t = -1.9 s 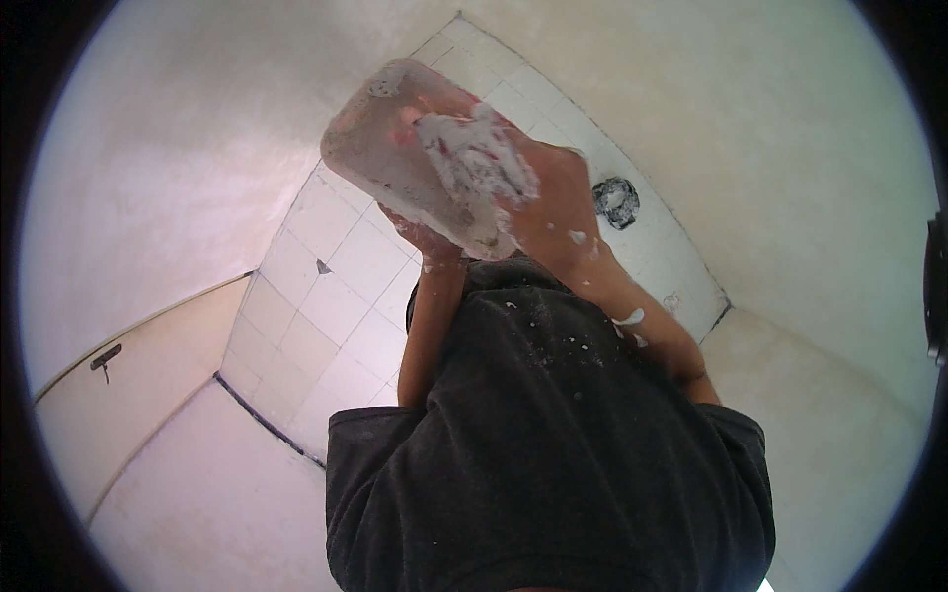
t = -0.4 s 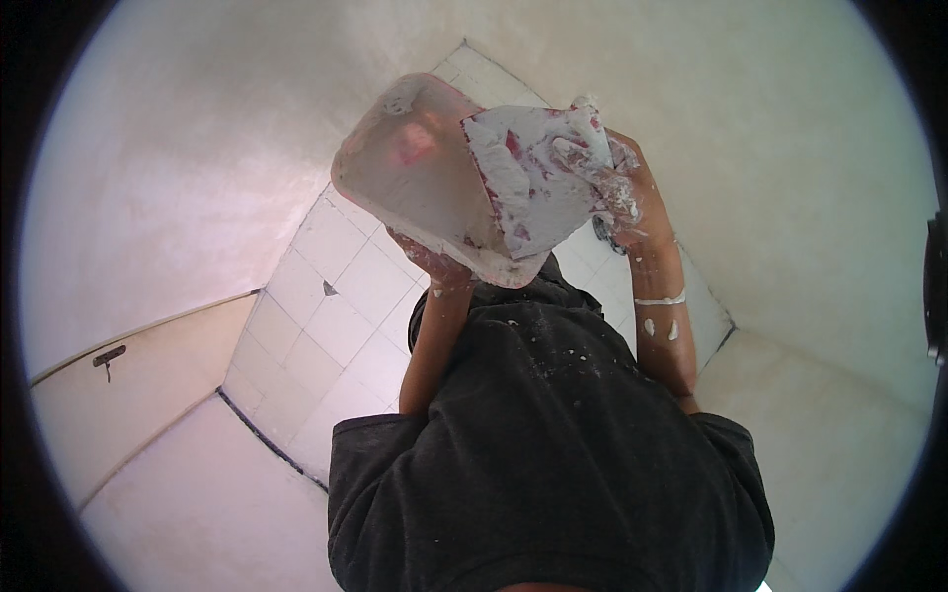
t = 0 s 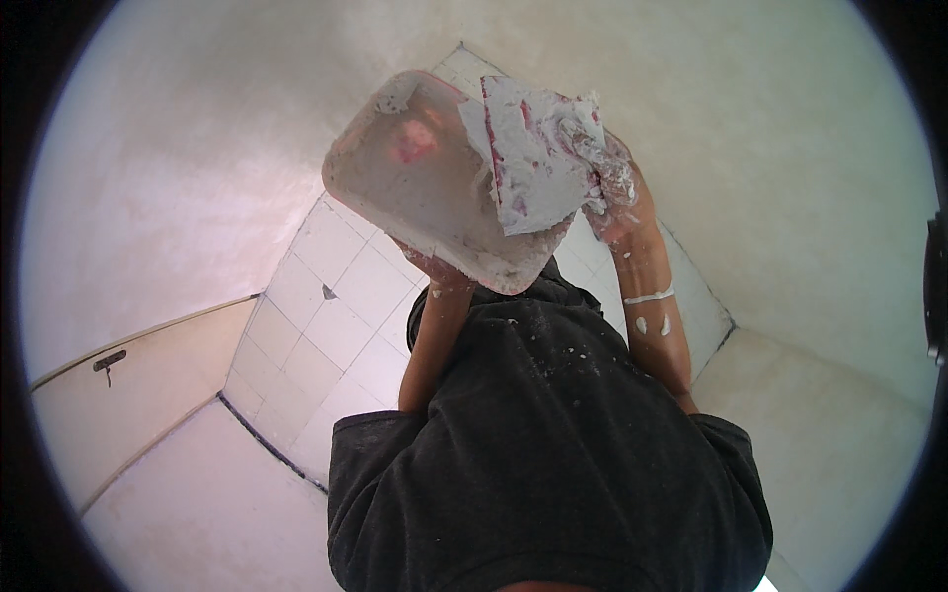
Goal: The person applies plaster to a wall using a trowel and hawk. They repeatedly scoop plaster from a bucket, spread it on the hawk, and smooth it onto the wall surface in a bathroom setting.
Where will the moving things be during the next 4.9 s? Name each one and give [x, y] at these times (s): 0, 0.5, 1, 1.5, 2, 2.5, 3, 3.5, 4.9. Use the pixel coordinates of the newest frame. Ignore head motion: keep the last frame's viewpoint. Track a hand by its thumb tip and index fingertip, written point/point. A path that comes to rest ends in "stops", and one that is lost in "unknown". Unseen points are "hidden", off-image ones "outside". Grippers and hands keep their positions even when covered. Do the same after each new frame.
pink rectangular plaster tray: [444, 182] [454, 179] [468, 176] [449, 170] [475, 174] [464, 179] [457, 176] [441, 158] [455, 159]
red plaster-covered scraper: [541, 152] [617, 98] [554, 166] [658, 112] [532, 144] [493, 144] [481, 186] [591, 129] [479, 204]
left hand: [417, 220]/[404, 193] [415, 205]/[408, 183] [407, 203]/[414, 174] [378, 204]/[380, 169] [395, 195]/[404, 158] [387, 202]/[402, 165] [386, 198]/[400, 163] [373, 184]/[386, 147] [388, 186]/[395, 155]
right hand: [590, 145]/[573, 125] [629, 141]/[646, 113] [583, 216]/[568, 186] [660, 152]/[671, 122] [553, 182]/[534, 128] [531, 171]/[516, 130] [516, 213]/[493, 179] [609, 171]/[621, 138] [496, 235]/[501, 185]

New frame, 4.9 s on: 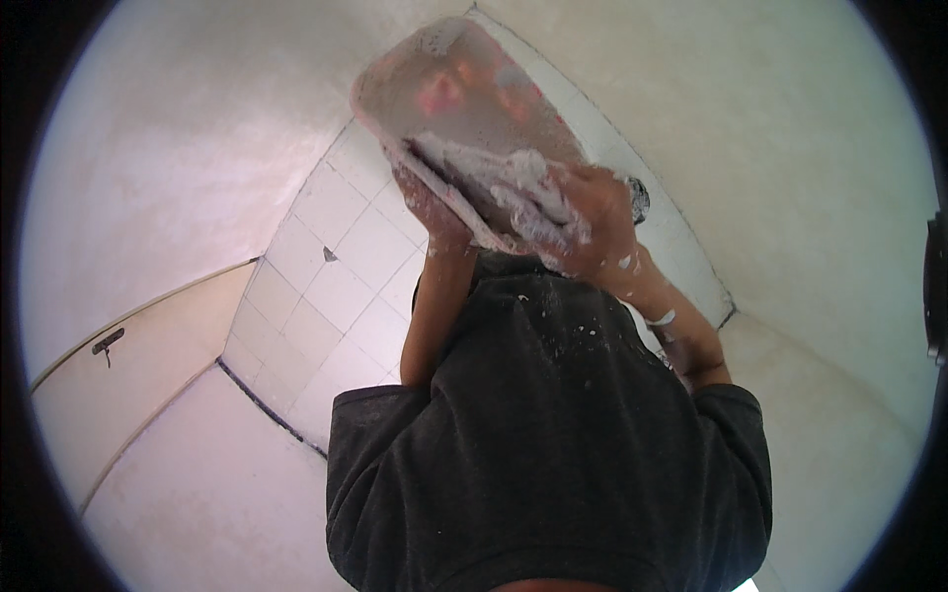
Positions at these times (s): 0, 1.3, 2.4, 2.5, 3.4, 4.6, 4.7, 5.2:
pink rectangular plaster tray: [467, 130] hidden [443, 144] [449, 141] [449, 144] [451, 142] [452, 146] [447, 152]
red plaster-covered scraper: [495, 186] [491, 148] [529, 113] [497, 131] [523, 105] [467, 147] [467, 169] [487, 119]
right hand: [513, 222]/[522, 167] [515, 193]/[507, 134] [553, 134]/[539, 88] [521, 164]/[495, 121] [546, 111]/[538, 71] [505, 187]/[485, 139] [493, 191]/[472, 146] [510, 148]/[488, 85]

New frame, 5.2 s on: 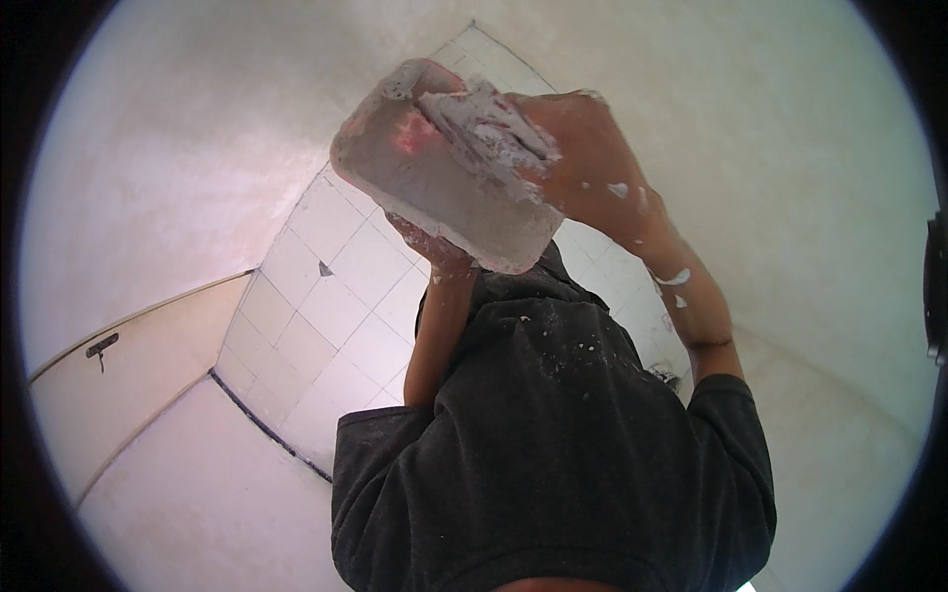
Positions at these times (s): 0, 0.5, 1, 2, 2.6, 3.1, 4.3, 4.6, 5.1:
red plaster-covered scraper: [489, 133] [463, 169] [487, 119] [485, 132] [469, 155] [474, 180] [460, 179] [489, 145] [475, 179]
left hand: [387, 202]/[401, 159] [387, 197]/[392, 158] [380, 206]/[382, 169] [377, 215]/[379, 173] [385, 203]/[397, 164] [397, 199]/[391, 164] [402, 217]/[395, 183] [394, 220]/[398, 183] [394, 202]/[407, 175]
right hand: [510, 161]/[490, 101] [488, 199]/[464, 148] [510, 141]/[482, 93] [503, 150]/[474, 99] [488, 175]/[474, 125] [493, 197]/[474, 158] [491, 202]/[467, 142] [509, 182]/[496, 132] [500, 214]/[485, 173]

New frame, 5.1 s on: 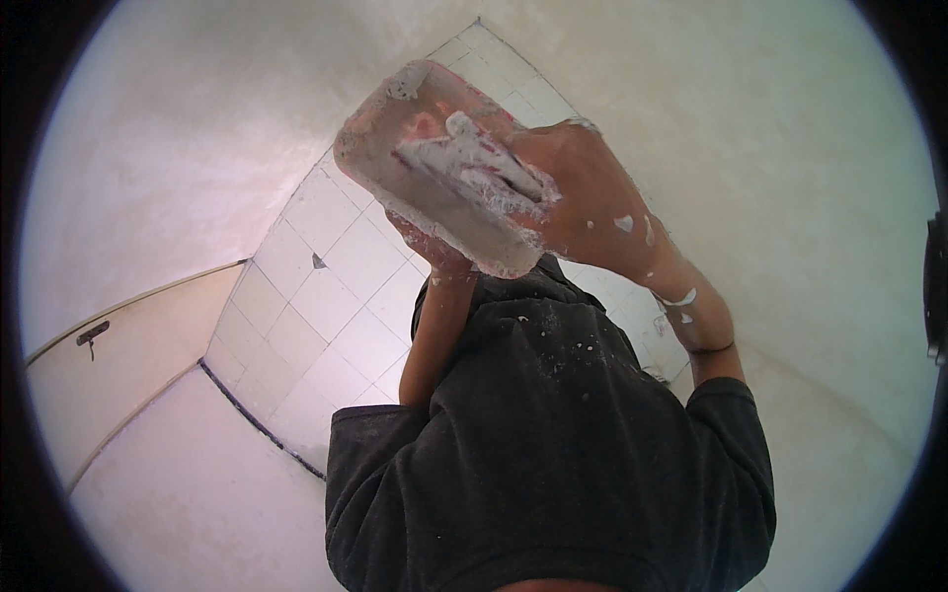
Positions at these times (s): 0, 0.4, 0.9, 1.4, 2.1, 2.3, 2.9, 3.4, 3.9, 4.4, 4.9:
red plaster-covered scraper: [474, 167] [506, 127] [479, 174] [510, 136] [493, 144] [516, 145] [479, 174] [480, 194] [504, 132] [480, 161] [515, 135]
left hand: [389, 191]/[403, 165] [381, 194]/[399, 165] [391, 208]/[392, 171] [397, 207]/[404, 167] [403, 210]/[408, 175] [402, 207]/[404, 172] [400, 207]/[406, 169] [403, 201]/[405, 168] [403, 203]/[409, 168] [405, 207]/[403, 172] [399, 192]/[412, 167]
right hand: [498, 204]/[484, 162] [524, 152]/[506, 108] [503, 217]/[488, 162] [521, 172]/[510, 121] [516, 198]/[500, 140] [535, 170]/[517, 120] [507, 203]/[488, 144] [499, 209]/[480, 171] [523, 168]/[511, 121] [503, 200]/[491, 155] [525, 147]/[517, 125]

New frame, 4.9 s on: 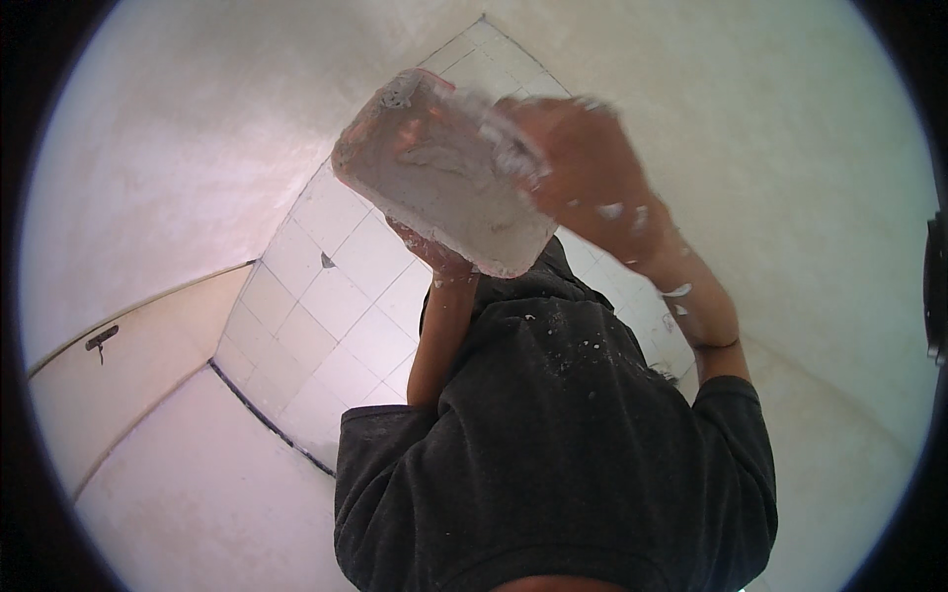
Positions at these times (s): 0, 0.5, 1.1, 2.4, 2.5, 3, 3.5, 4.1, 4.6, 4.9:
red plaster-covered scraper: [498, 138] [457, 193] [452, 227] [496, 132] [469, 156] [455, 182] [460, 215] [461, 220] [492, 156] [452, 241]
right hand: [508, 151]/[500, 127] [495, 223]/[474, 168] [477, 244]/[455, 202] [510, 145]/[472, 97] [490, 167]/[464, 125] [485, 201]/[469, 158] [477, 246]/[459, 197] [486, 236]/[461, 194] [508, 176]/[477, 127] [463, 256]/[435, 207]

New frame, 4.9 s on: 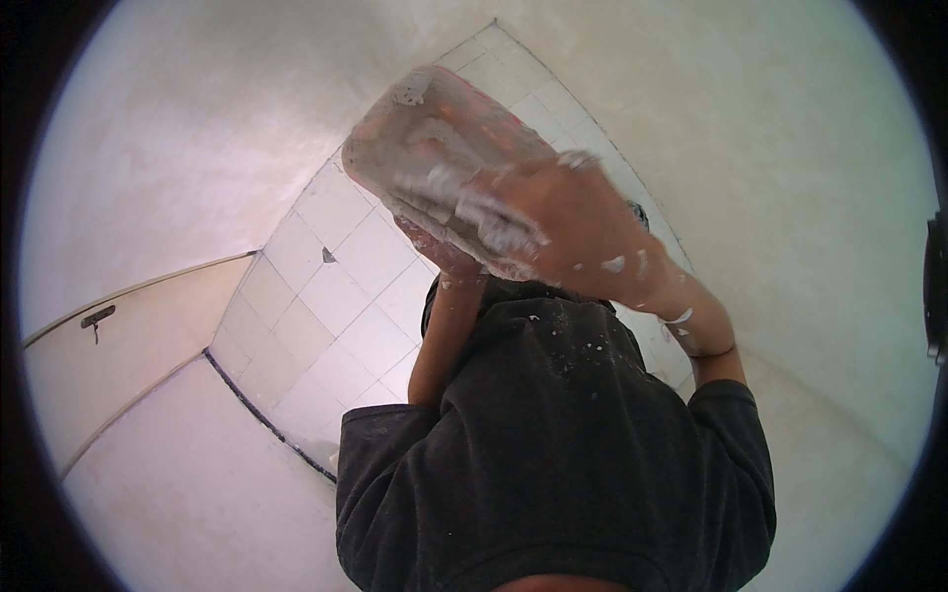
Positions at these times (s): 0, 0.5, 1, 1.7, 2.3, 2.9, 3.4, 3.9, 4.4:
pink rectangular plaster tray: [458, 172] [463, 168] [462, 167] [462, 170] [475, 163] [453, 167] [457, 169] [464, 169] [468, 176]
red plaster-covered scraper: [474, 209] [492, 122] [500, 162] [509, 143] [492, 181] [470, 165] [476, 150] [508, 141] [493, 186]
left hand: [416, 208]/[405, 181] [410, 196]/[421, 165] [412, 202]/[415, 173] [408, 201]/[425, 156] [418, 195]/[424, 165] [412, 204]/[403, 174] [408, 202]/[416, 167] [414, 207]/[421, 177] [423, 211]/[426, 178]
right hand: [483, 225]/[460, 176] [508, 149]/[487, 109] [521, 184]/[511, 151] [529, 161]/[506, 123] [511, 202]/[497, 157] [489, 174]/[463, 140] [495, 164]/[479, 132] [524, 157]/[490, 109] [526, 208]/[510, 160]

